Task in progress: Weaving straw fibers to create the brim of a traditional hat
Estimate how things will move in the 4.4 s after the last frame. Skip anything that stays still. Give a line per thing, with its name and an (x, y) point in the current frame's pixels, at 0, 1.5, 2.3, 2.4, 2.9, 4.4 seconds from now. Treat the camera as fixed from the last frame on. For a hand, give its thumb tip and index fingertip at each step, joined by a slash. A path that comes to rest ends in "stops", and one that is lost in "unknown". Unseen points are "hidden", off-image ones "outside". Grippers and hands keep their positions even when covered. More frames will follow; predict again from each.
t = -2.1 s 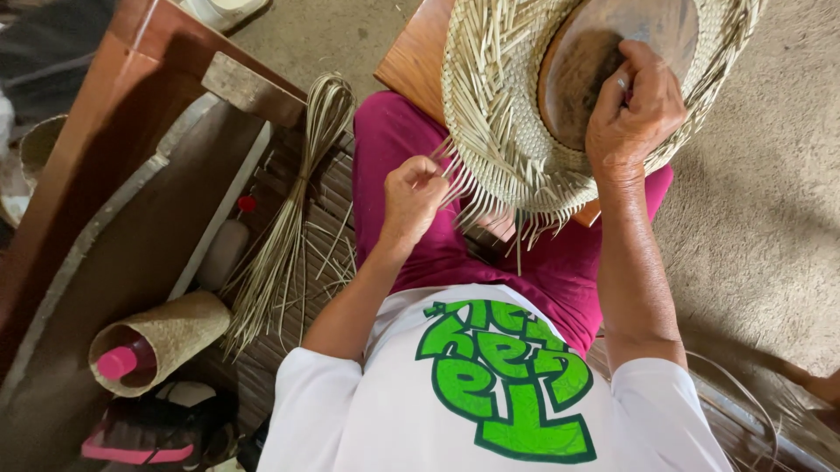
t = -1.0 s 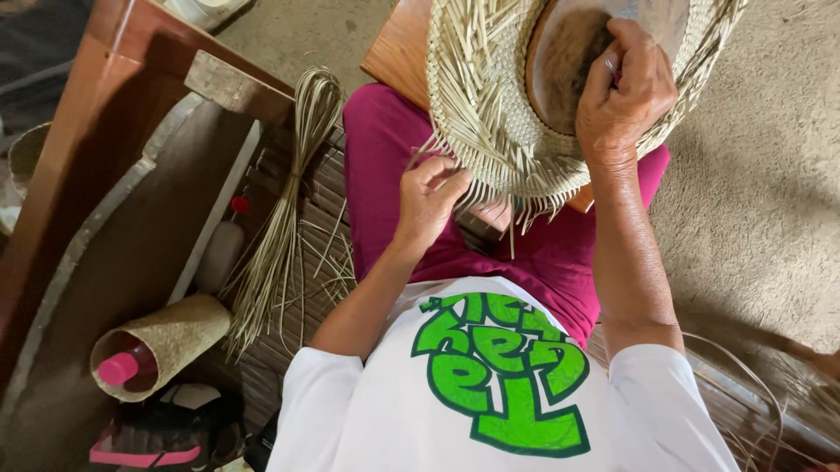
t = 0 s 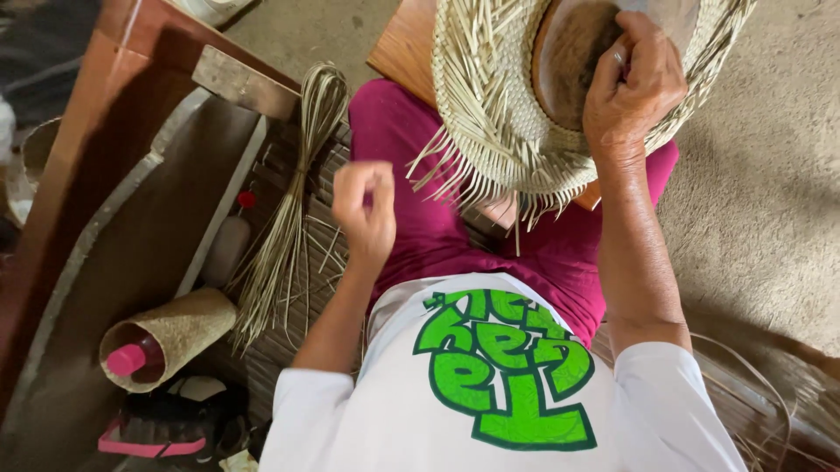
woven straw hat: (591, 56) (585, 78) (602, 48) (594, 49) stops
left hand: (390, 177)/(392, 177) (380, 220)/(380, 220) (341, 174)/(353, 203) (391, 135)/(390, 129) (456, 138)/(447, 128) (449, 150)/(453, 128)
right hand: (629, 40)/(623, 17) (647, 22)/(645, 60) (503, 174)/(484, 155) (497, 179)/(478, 160) (492, 163)/(473, 151) (474, 155)/(465, 152)

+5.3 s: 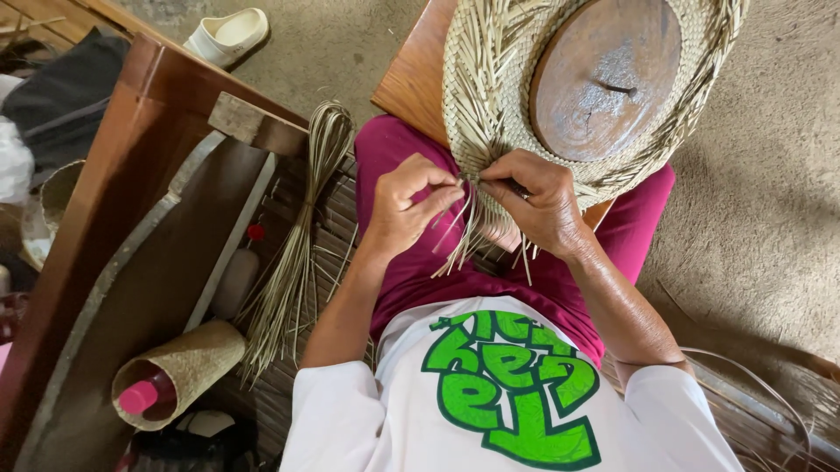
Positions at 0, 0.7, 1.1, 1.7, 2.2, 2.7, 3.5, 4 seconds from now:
left hand: (462, 192)/(458, 188) (465, 178)/(462, 155) (461, 173)/(453, 166) (466, 168)/(460, 173) (459, 165)/(454, 163) (459, 163)/(449, 157) (451, 163)/(449, 162) (455, 185)/(459, 164)
right hand: (482, 183)/(482, 177) (481, 187)/(481, 181) (486, 180)/(476, 182) (507, 183)/(471, 171) (510, 192)/(489, 186) (488, 191)/(477, 177) (481, 179)/(469, 179) (477, 183)/(473, 182)

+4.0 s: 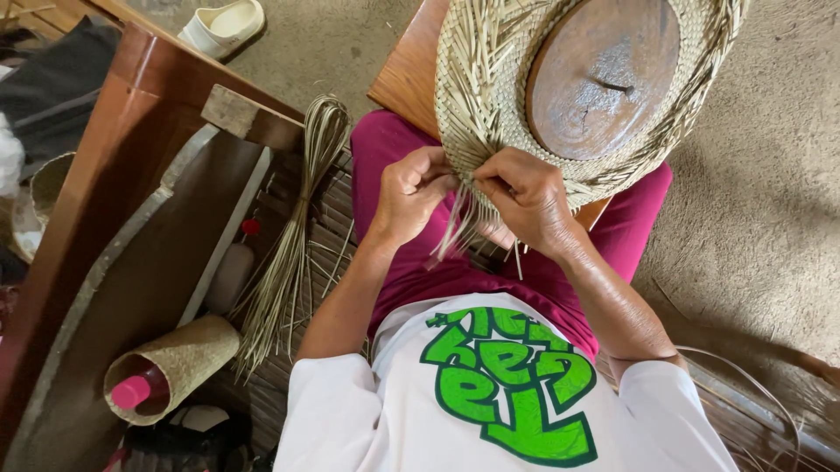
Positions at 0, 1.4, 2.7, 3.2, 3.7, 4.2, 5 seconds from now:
left hand: (456, 182)/(460, 161) (456, 184)/(453, 177) (461, 172)/(458, 160) (460, 164)/(456, 160) (458, 167)/(449, 155) (466, 171)/(456, 156) (458, 183)/(458, 163)
right hand: (478, 180)/(475, 179) (478, 183)/(476, 180) (492, 180)/(471, 175) (530, 195)/(513, 182) (500, 185)/(475, 179) (492, 184)/(479, 182) (483, 184)/(476, 189)

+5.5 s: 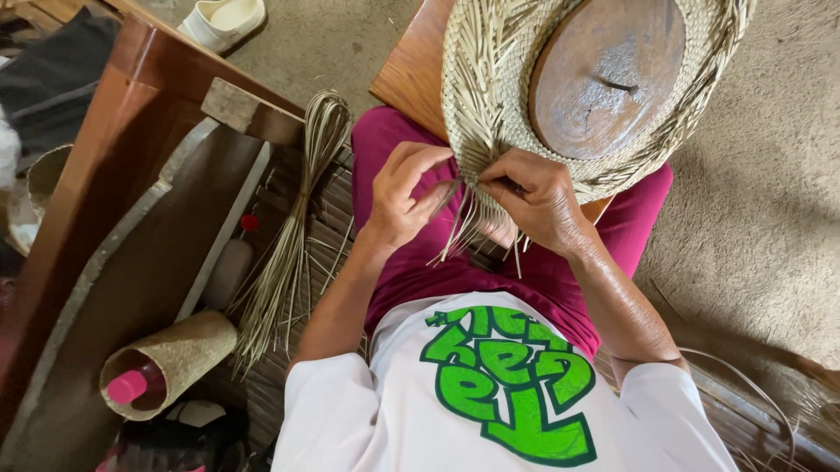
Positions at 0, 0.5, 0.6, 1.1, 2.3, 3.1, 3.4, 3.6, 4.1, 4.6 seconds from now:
left hand: (455, 177)/(449, 150) (469, 217)/(466, 211) (466, 208)/(461, 205) (466, 184)/(457, 177) (465, 175)/(459, 167) (462, 164)/(457, 154) (460, 166)/(452, 155) (462, 166)/(454, 155) (462, 169)/(454, 158) (467, 170)/(457, 159)
right hand: (483, 185)/(482, 182) (485, 185)/(483, 180) (485, 184)/(482, 181) (484, 187)/(482, 183) (490, 182)/(473, 180) (499, 190)/(480, 188) (499, 183)/(479, 181) (499, 185)/(478, 183) (500, 193)/(482, 188) (491, 186)/(479, 184)

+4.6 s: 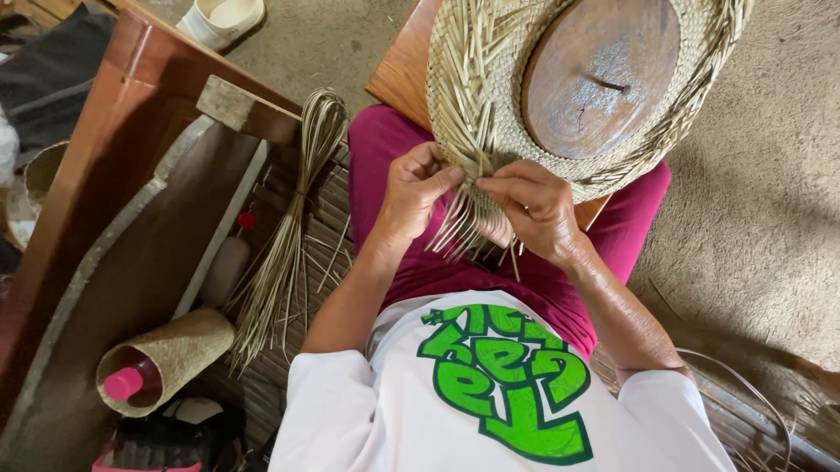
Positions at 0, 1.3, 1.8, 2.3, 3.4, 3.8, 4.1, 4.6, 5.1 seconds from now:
left hand: (467, 171)/(457, 160) (458, 190)/(464, 184) (451, 187)/(447, 185) (464, 205)/(463, 202) (467, 186)/(459, 164) (461, 191)/(454, 174) (455, 176)/(453, 162) (467, 176)/(457, 176) (464, 173)/(452, 161)
right hand: (490, 187)/(478, 184) (476, 192)/(482, 185) (478, 194)/(483, 187) (480, 194)/(486, 188) (479, 196)/(485, 189) (488, 187)/(479, 188) (496, 187)/(473, 182) (547, 194)/(531, 179) (502, 191)/(485, 189)

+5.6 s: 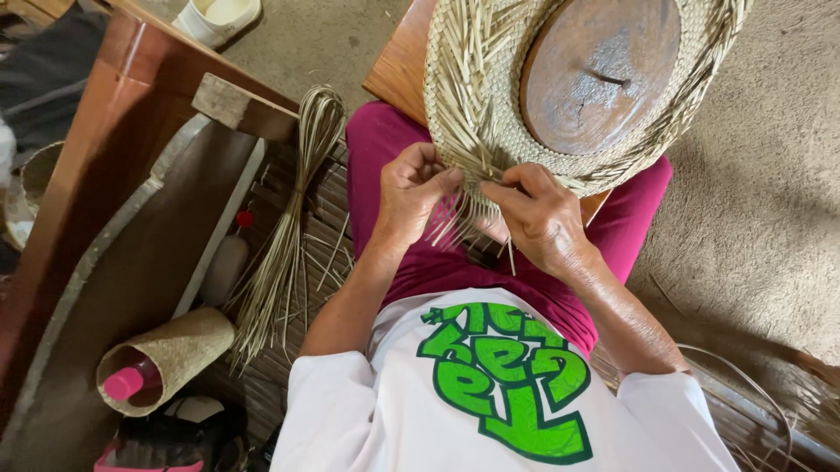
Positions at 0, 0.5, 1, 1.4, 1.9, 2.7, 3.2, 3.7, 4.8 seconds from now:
left hand: (465, 174)/(452, 161) (461, 171)/(451, 159) (451, 167)/(451, 167) (453, 187)/(455, 166) (455, 193)/(459, 190) (458, 189)/(451, 181) (472, 193)/(466, 186) (470, 180)/(463, 181) (464, 171)/(453, 163)
right hand: (503, 193)/(485, 191) (493, 189)/(475, 186) (482, 191)/(472, 188) (476, 191)/(475, 187) (478, 191)/(478, 185) (480, 193)/(479, 187) (481, 194)/(477, 185) (489, 188)/(469, 183) (483, 196)/(477, 193)

